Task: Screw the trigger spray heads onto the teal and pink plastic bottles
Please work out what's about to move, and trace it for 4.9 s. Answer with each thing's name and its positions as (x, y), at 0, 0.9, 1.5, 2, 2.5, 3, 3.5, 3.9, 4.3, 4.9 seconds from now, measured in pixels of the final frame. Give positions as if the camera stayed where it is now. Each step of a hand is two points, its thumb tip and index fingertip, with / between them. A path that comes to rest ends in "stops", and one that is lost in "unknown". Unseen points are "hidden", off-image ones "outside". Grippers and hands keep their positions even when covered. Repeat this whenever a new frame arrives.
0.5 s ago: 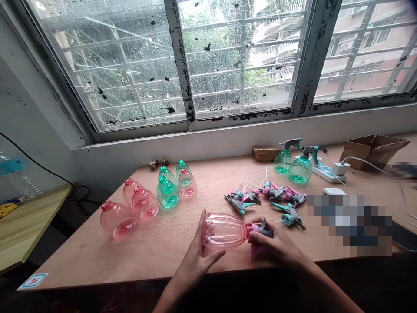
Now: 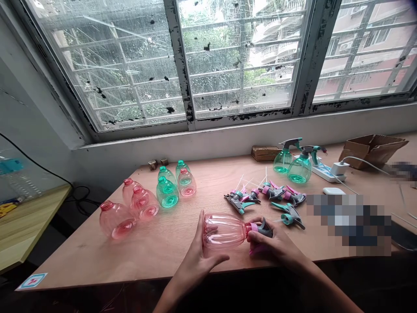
left hand: (226, 252)/(202, 213) (226, 253)/(203, 211) (217, 236)/(210, 213) (222, 252)/(202, 211) stops

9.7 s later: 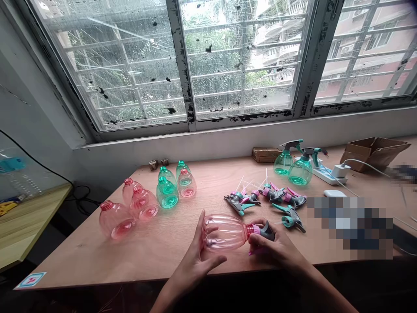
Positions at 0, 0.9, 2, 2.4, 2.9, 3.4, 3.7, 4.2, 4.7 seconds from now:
left hand: (223, 253)/(202, 213) (224, 254)/(202, 212) (221, 249)/(204, 215) (222, 251)/(202, 215) (222, 250)/(204, 214) (221, 249)/(205, 213) (223, 252)/(202, 212) (221, 251)/(202, 212) (214, 240)/(206, 214)

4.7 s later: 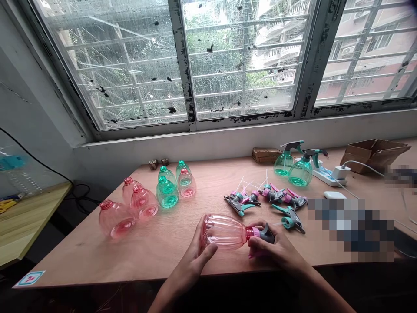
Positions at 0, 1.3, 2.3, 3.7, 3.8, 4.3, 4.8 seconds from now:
left hand: (214, 241)/(206, 214) (222, 256)/(204, 213) (219, 250)/(204, 213) (219, 244)/(204, 213) (219, 242)/(205, 213) (221, 244)/(203, 211) (223, 244)/(204, 210)

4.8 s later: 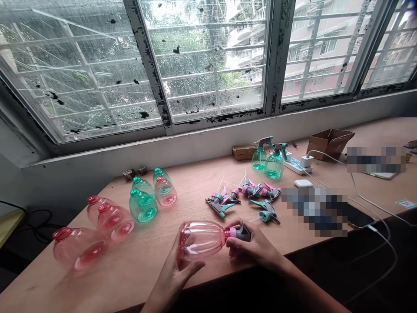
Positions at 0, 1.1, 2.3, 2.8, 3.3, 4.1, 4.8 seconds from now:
translucent pink plastic bottle: (203, 239) (205, 241) (207, 238) (207, 235) (208, 237) (199, 266) (199, 276)
pink and grey trigger spray head: (240, 233) (241, 233) (241, 235) (241, 234) (242, 234) (237, 282) (243, 289)
left hand: (201, 255)/(183, 221) (200, 259)/(182, 222) (198, 257)/(188, 223) (197, 257)/(188, 224) (198, 258)/(186, 224) (175, 251)/(187, 229) (170, 255)/(187, 237)
right hand: (227, 240)/(227, 232) (227, 239)/(228, 234) (228, 239)/(230, 236) (228, 239)/(231, 236) (229, 239)/(231, 235) (225, 299)/(223, 269) (227, 310)/(222, 276)

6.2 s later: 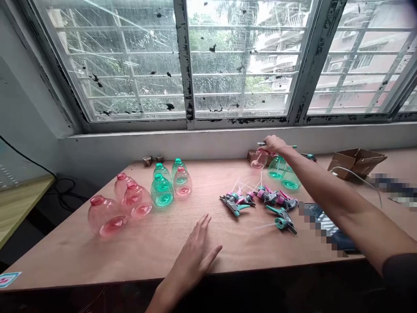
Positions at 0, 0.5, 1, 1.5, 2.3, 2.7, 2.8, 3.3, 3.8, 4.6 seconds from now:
pink and grey trigger spray head: (265, 144) (260, 152) (268, 152) stops
translucent teal plastic bottle: (162, 191) (162, 191) (162, 191) (171, 202) (203, 227) (212, 231) (213, 233) (221, 230) (223, 233) (222, 233)
teal and grey trigger spray head: (283, 219) (283, 219) (283, 219) (283, 223) (298, 235) (265, 235) (259, 239) (260, 234) (262, 237) (261, 238)
left hand: (219, 248)/(213, 217) (219, 252)/(213, 220) (176, 198)/(172, 181) (182, 191)/(178, 181) (203, 243)/(195, 216) (205, 248)/(202, 218) (210, 252)/(200, 217) (210, 231)/(207, 213) (220, 254)/(205, 213) (224, 255)/(201, 212)
right hand: (261, 149)/(265, 148) (254, 149)/(260, 143) (274, 242)/(275, 226) (286, 238)/(283, 219) (289, 240)/(285, 225) (257, 238)/(256, 236) (251, 233)/(250, 237) (250, 236)/(246, 228) (251, 238)/(248, 234) (250, 239)/(249, 237)

